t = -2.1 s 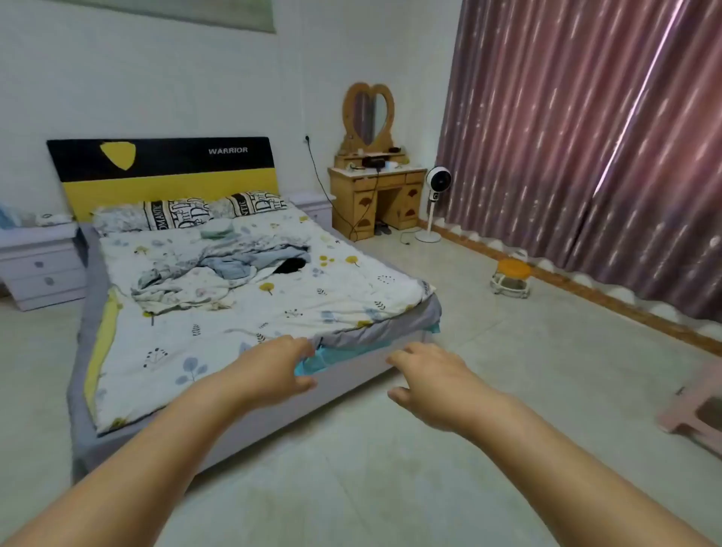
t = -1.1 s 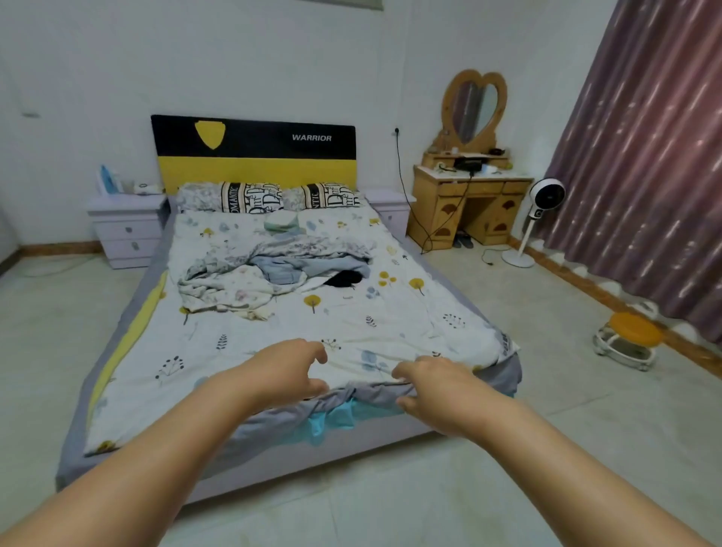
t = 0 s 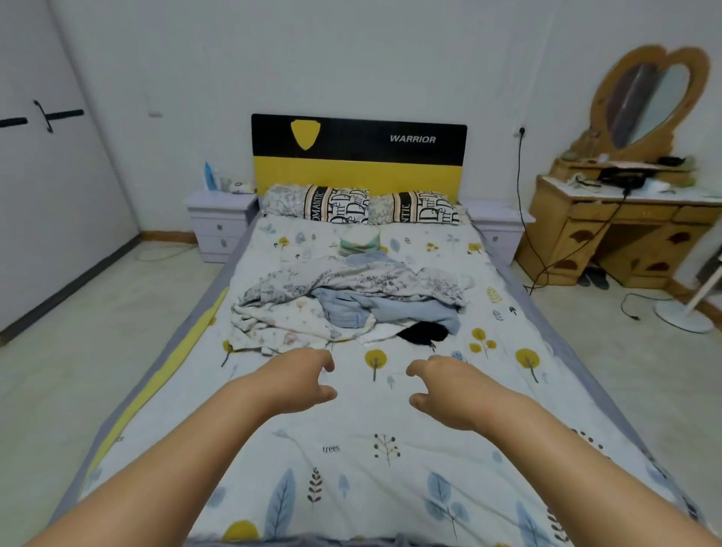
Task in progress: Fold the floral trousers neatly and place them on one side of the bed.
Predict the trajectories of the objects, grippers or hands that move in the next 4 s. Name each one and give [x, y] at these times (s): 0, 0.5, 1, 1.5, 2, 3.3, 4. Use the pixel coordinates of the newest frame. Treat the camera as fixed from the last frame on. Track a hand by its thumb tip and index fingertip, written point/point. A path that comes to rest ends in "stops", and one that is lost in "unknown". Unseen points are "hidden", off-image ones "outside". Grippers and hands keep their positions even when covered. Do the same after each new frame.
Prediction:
grey floral trousers: [355, 279] [355, 279] [355, 279] [355, 279] [356, 281] [370, 257] [405, 250]
left hand: [338, 385]/[335, 360] [336, 322]/[333, 314] [355, 292]/[353, 292] [330, 295]/[330, 297] [286, 289]/[285, 276] [349, 223]/[352, 212] [351, 223]/[340, 200]
right hand: [406, 391]/[402, 362] [397, 323]/[396, 313] [411, 289]/[409, 290] [386, 288]/[382, 288] [348, 285]/[341, 268] [349, 245]/[344, 228] [409, 192]/[408, 189]

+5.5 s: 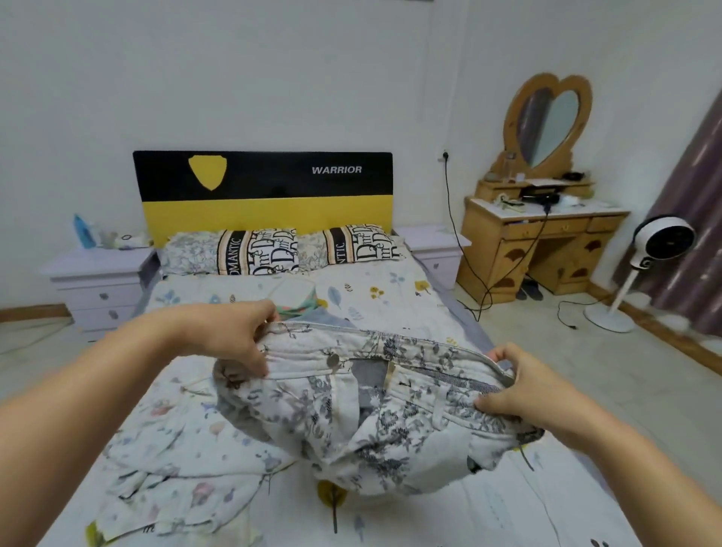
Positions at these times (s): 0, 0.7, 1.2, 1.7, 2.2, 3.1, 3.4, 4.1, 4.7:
grey floral trousers: [378, 412] [566, 362] [528, 462] [563, 447] [560, 456] [545, 469] [536, 480] [532, 482] [502, 457]
left hand: [273, 374]/[274, 340] [406, 104]/[382, 34] [451, 323]/[453, 320] [507, 353]/[508, 349] [527, 385]/[525, 389] [556, 433]/[560, 439] [539, 462]/[541, 455] [522, 401]/[511, 384] [495, 450]/[494, 460]
right hand: [467, 403]/[480, 371] outside [672, 471]/[678, 399] [694, 483]/[690, 477] [649, 478]/[636, 468] [584, 442]/[584, 446] [568, 455]/[578, 458] [583, 445]/[593, 439] [532, 462]/[529, 467]

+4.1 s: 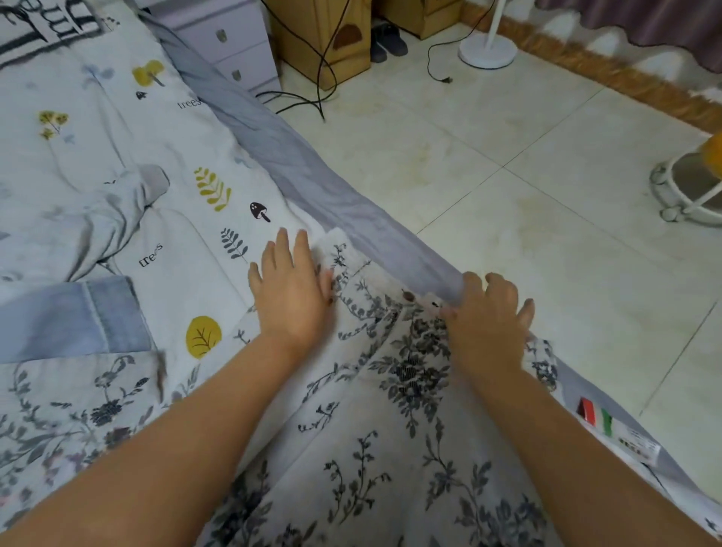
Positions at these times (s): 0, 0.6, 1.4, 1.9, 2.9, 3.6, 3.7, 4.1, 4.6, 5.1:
grey floral trousers: [350, 457] [257, 485] outside outside outside outside outside outside outside outside
left hand: [323, 266]/[299, 236] [242, 454]/[258, 456] outside outside outside outside outside outside outside outside
right hand: [452, 304]/[469, 282] [346, 416]/[352, 408] outside outside outside outside outside outside outside outside

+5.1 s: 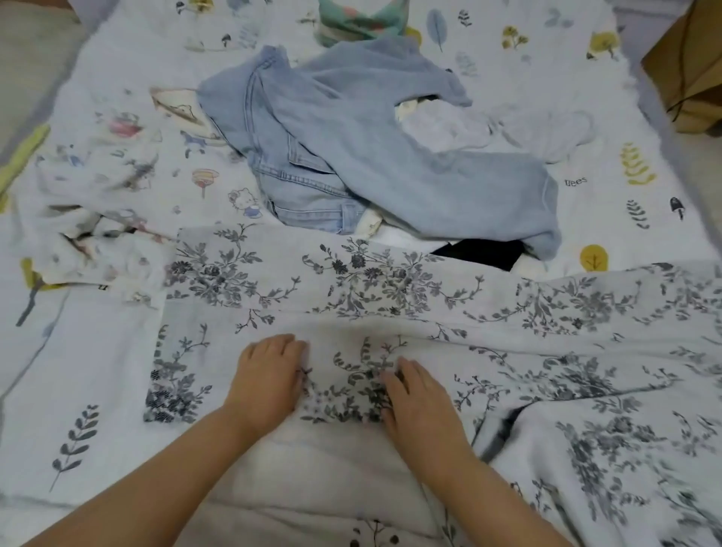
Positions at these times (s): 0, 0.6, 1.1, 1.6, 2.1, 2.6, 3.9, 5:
grey floral trousers: [474, 372] [517, 400] [610, 486] [541, 447] [499, 439] [493, 454] [435, 457] [427, 462]
left hand: [291, 389]/[300, 357] [391, 484]/[430, 436] [404, 535]/[383, 503] [259, 435]/[247, 415] [217, 505]/[194, 540] outside outside outside
right hand: [385, 431]/[387, 388] outside/[472, 511] outside [450, 463]/[442, 418] [456, 493]/[433, 463] outside/[416, 536] [385, 500]/[387, 466] outside

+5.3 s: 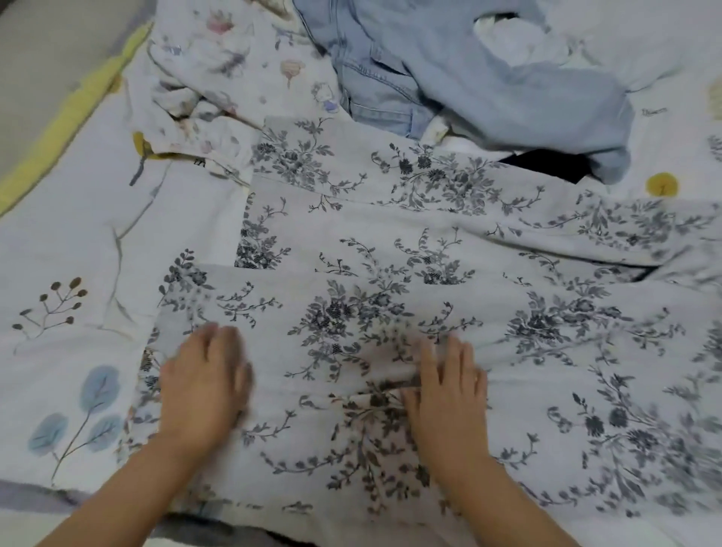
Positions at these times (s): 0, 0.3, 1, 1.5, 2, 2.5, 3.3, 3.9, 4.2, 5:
grey floral trousers: [474, 316] [468, 316] [467, 302] [527, 319] [604, 295] [649, 260] [560, 257] [630, 279] [605, 281] [591, 279]
left hand: [235, 368]/[219, 341] [344, 378]/[332, 331] [578, 446]/[579, 430] [685, 484]/[672, 431] outside [667, 204]/[675, 206] [603, 199]/[574, 200] [644, 219]/[625, 214] [608, 238]/[599, 215] [557, 226]/[570, 207]
right hand: [398, 393]/[426, 348] [427, 391]/[437, 380] outside/[718, 415] outside outside outside outside outside outside [683, 260]/[679, 246]

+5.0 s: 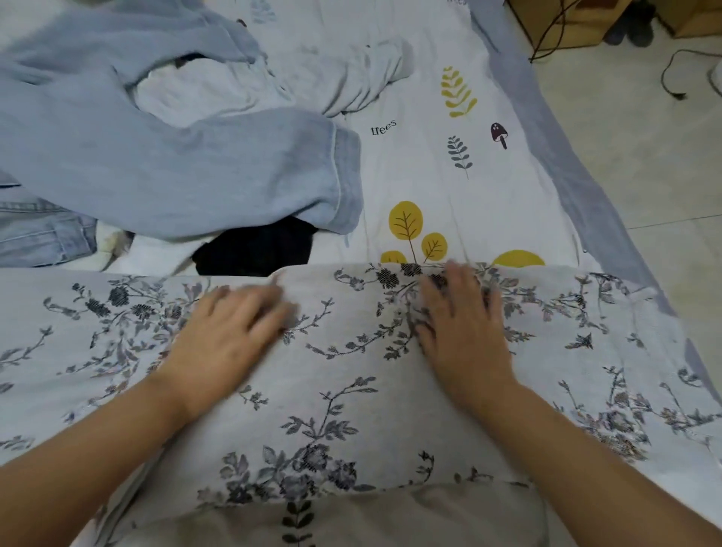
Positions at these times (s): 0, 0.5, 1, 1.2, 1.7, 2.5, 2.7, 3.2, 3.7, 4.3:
grey floral trousers: [322, 383] [278, 395] [228, 409] [182, 431] [54, 420] [114, 393] [85, 402] [43, 448] [46, 440] [26, 460]
left hand: [260, 329]/[274, 295] [201, 411]/[184, 396] [27, 466]/[34, 473] outside outside outside outside outside outside outside
right hand: [423, 317]/[431, 289] [392, 387]/[380, 353] [184, 472]/[160, 402] [93, 435]/[83, 400] [66, 270]/[79, 283] [100, 295]/[126, 278] [78, 291]/[95, 282] outside/[18, 300] [122, 300]/[144, 292] outside/[22, 370]

